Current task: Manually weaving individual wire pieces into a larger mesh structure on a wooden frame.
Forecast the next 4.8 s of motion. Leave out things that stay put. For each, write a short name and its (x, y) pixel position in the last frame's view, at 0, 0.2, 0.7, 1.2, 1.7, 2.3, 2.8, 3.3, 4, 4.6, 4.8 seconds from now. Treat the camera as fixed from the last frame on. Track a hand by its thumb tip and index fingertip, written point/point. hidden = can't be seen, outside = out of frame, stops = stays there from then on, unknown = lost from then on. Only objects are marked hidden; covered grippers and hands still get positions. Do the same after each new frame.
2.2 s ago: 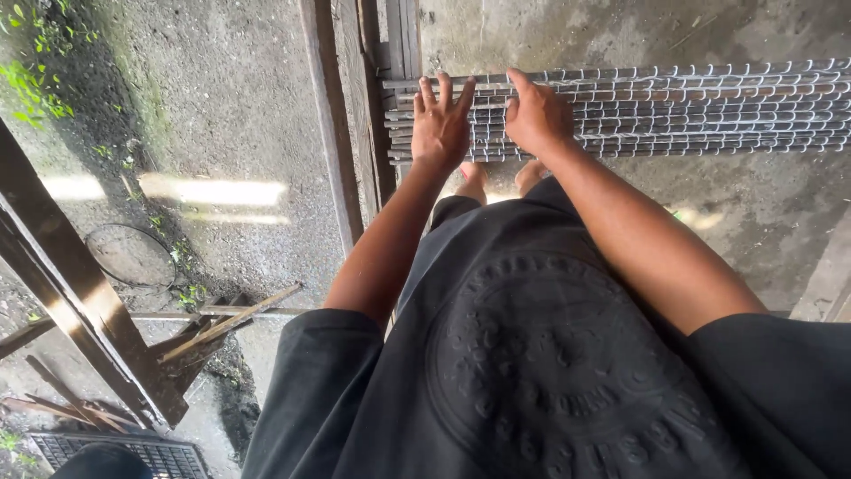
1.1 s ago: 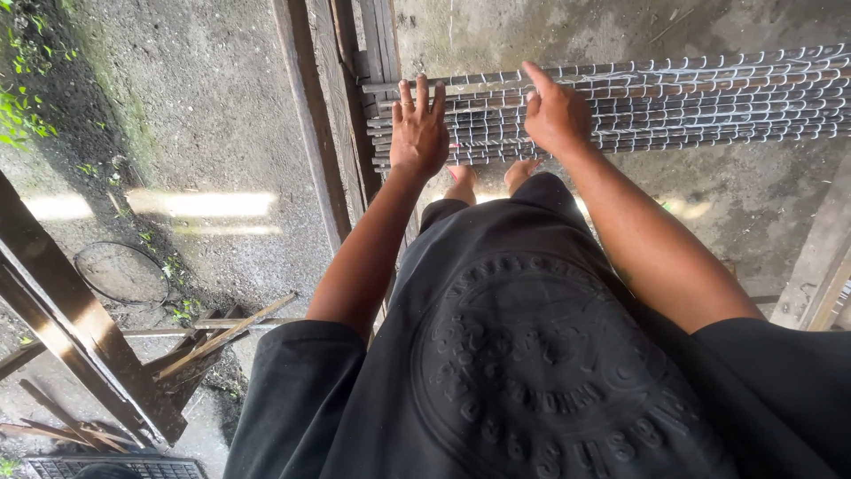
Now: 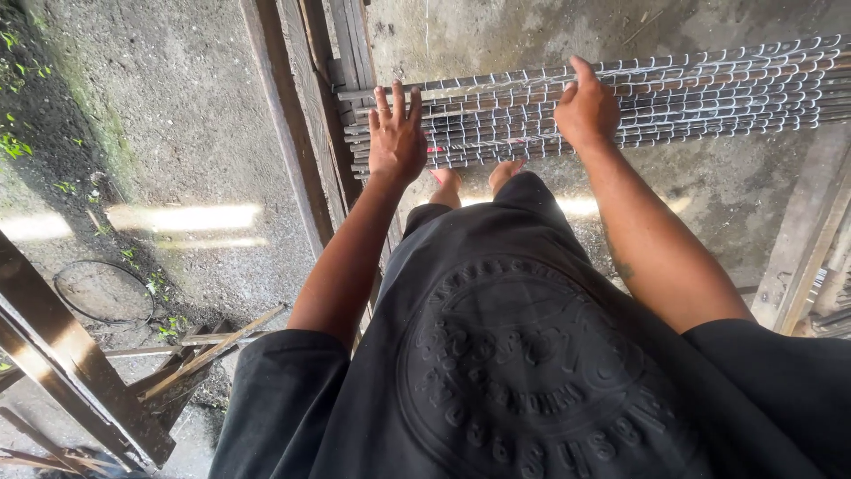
left hand: (412, 131)/(415, 87) (413, 132)/(417, 86) (409, 133)/(416, 88) (415, 133)/(416, 86) (413, 133)/(416, 88) (422, 137)/(416, 86) (430, 142)/(421, 87) stops
right hand: (573, 85)/(577, 55) (569, 94)/(565, 60) (588, 87)/(591, 52) (581, 95)/(572, 60) (610, 86)/(614, 48) (635, 85)/(628, 52) (676, 82)/(676, 50) (682, 92)/(672, 58) (704, 87)/(699, 51) (728, 89)/(721, 52) (729, 82)/(728, 46)

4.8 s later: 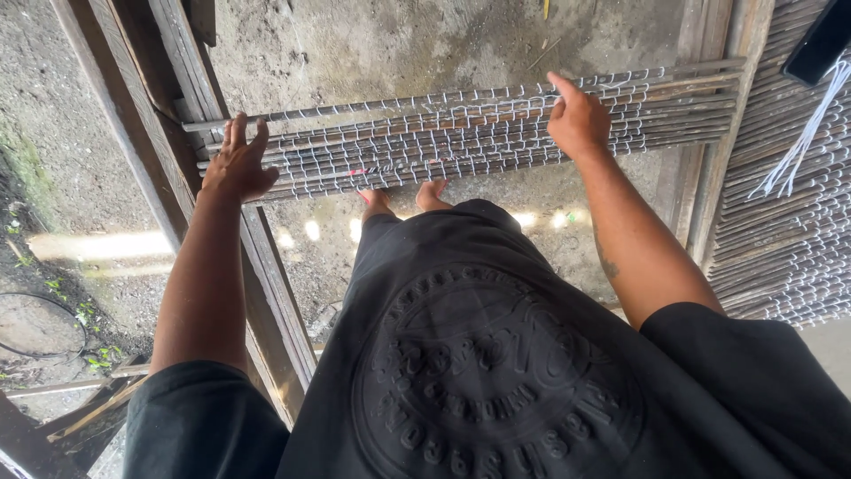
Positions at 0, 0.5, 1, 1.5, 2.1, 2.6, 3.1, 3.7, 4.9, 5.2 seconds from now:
dark rod with white wire loops: hidden hidden hidden hidden hidden hidden hidden hidden outside (442, 37)
left hand: (271, 173)/(263, 118) (269, 172)/(264, 117) (270, 174)/(264, 115) (273, 172)/(264, 116) (275, 169)/(263, 115) (276, 167)/(262, 115) (276, 167)/(263, 113) (265, 159)/(256, 127) (215, 68)/(211, 59) (223, 90)/(223, 83)
right hand: (560, 106)/(555, 72) (574, 104)/(573, 69) (593, 107)/(586, 73) (596, 97)/(588, 64) (624, 104)/(612, 65) (662, 101)/(657, 52) (666, 103)/(658, 59) (658, 110)/(642, 73) (458, 143)/(448, 128) (406, 130)/(395, 120)

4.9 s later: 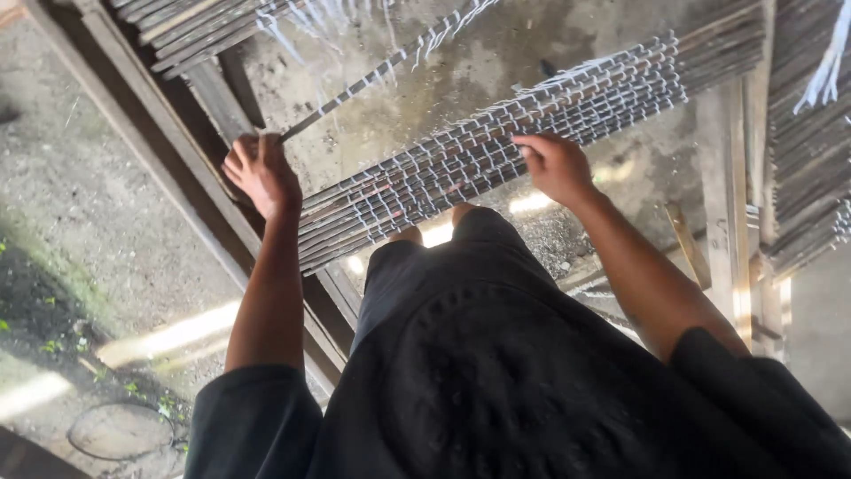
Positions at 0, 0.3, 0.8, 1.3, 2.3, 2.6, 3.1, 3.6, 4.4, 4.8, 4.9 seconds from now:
dark rod with white wire loops: (449, 24) (479, 60) (483, 101) (466, 92) (402, 30) (398, 33) (395, 44) (395, 39) (408, 30) stops
left hand: (280, 150)/(277, 143) (294, 168)/(294, 162) (307, 173)/(308, 170) (305, 165)/(306, 157) (279, 107)/(271, 93) (276, 112)/(273, 95) (276, 115)/(274, 95) (277, 108)/(271, 94) stops
right hand: (525, 152)/(512, 141) (478, 155)/(465, 148) (419, 184)/(404, 177) (370, 173)/(354, 150) (326, 80)/(312, 64) (304, 108)/(301, 122) (293, 97)/(302, 114) (302, 93)/(315, 73) (374, 75)/(370, 75) (339, 97)/(336, 108) (334, 97)/(331, 110)

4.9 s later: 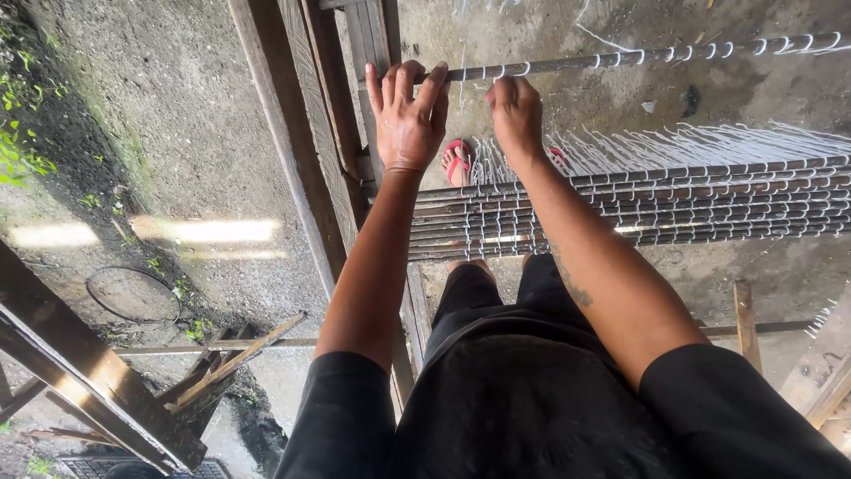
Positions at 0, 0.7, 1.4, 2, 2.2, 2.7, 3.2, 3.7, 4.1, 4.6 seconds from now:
dark rod with white wire loops: (648, 56) (649, 57) (664, 55) (658, 58) (658, 59) (666, 56) (662, 59) (677, 63) stops
right hand: (500, 85)/(489, 98) (510, 78)/(506, 92) (590, 73)/(567, 72) (554, 76)/(541, 100) (547, 70)/(539, 91) (645, 66)/(651, 45) (581, 84)/(573, 96) (605, 80)/(618, 67) (671, 59)/(647, 53) (628, 67)/(614, 90)

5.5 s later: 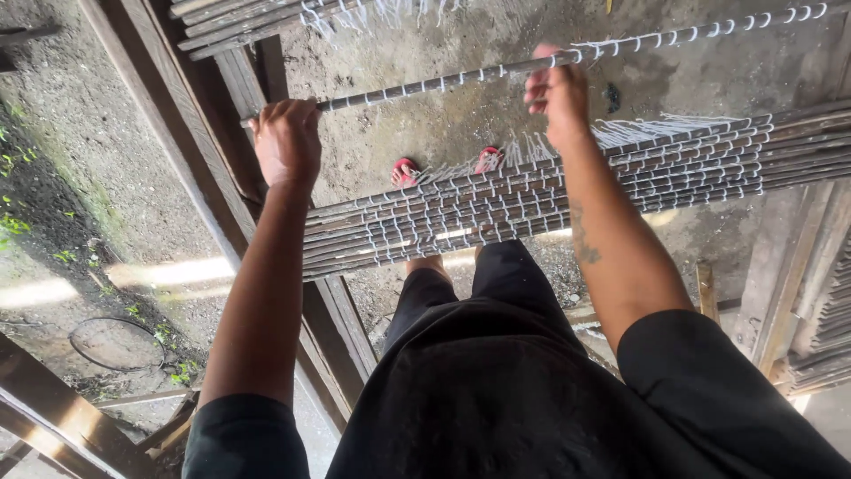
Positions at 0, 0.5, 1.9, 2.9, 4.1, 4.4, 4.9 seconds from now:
right hand: (549, 57)/(532, 53) (532, 75)/(522, 102) (560, 73)/(549, 100) (646, 72)/(645, 62) (636, 81)/(639, 64) (654, 58)/(637, 39) (636, 63)/(622, 81)

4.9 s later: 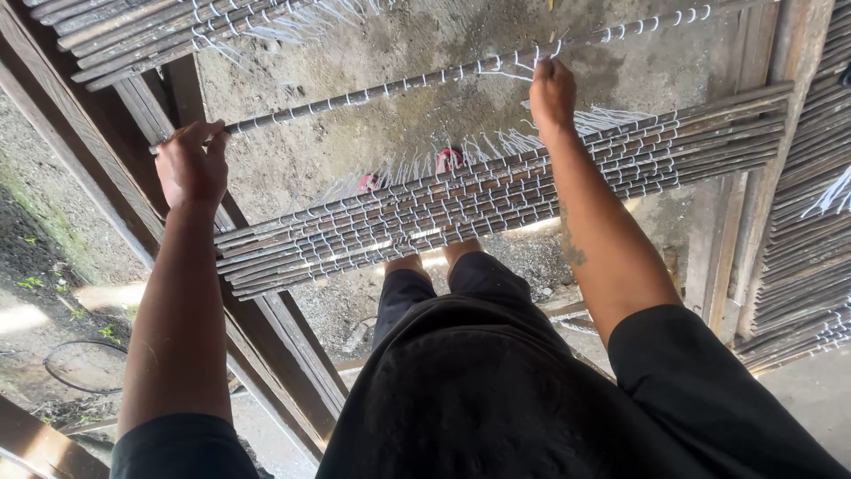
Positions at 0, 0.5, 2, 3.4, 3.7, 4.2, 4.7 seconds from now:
dark rod with white wire loops: (432, 79) (434, 78) (470, 123) (462, 133) stops
left hand: (224, 135)/(222, 127) (223, 133)/(222, 126) (242, 174)/(240, 165) (252, 188)/(250, 178) stops
right hand: (549, 64)/(537, 82) (537, 58)/(550, 55) (673, 115)/(670, 74) (639, 127)/(633, 90) (624, 129)/(617, 93) (688, 117)/(695, 77) (700, 122)/(688, 80)

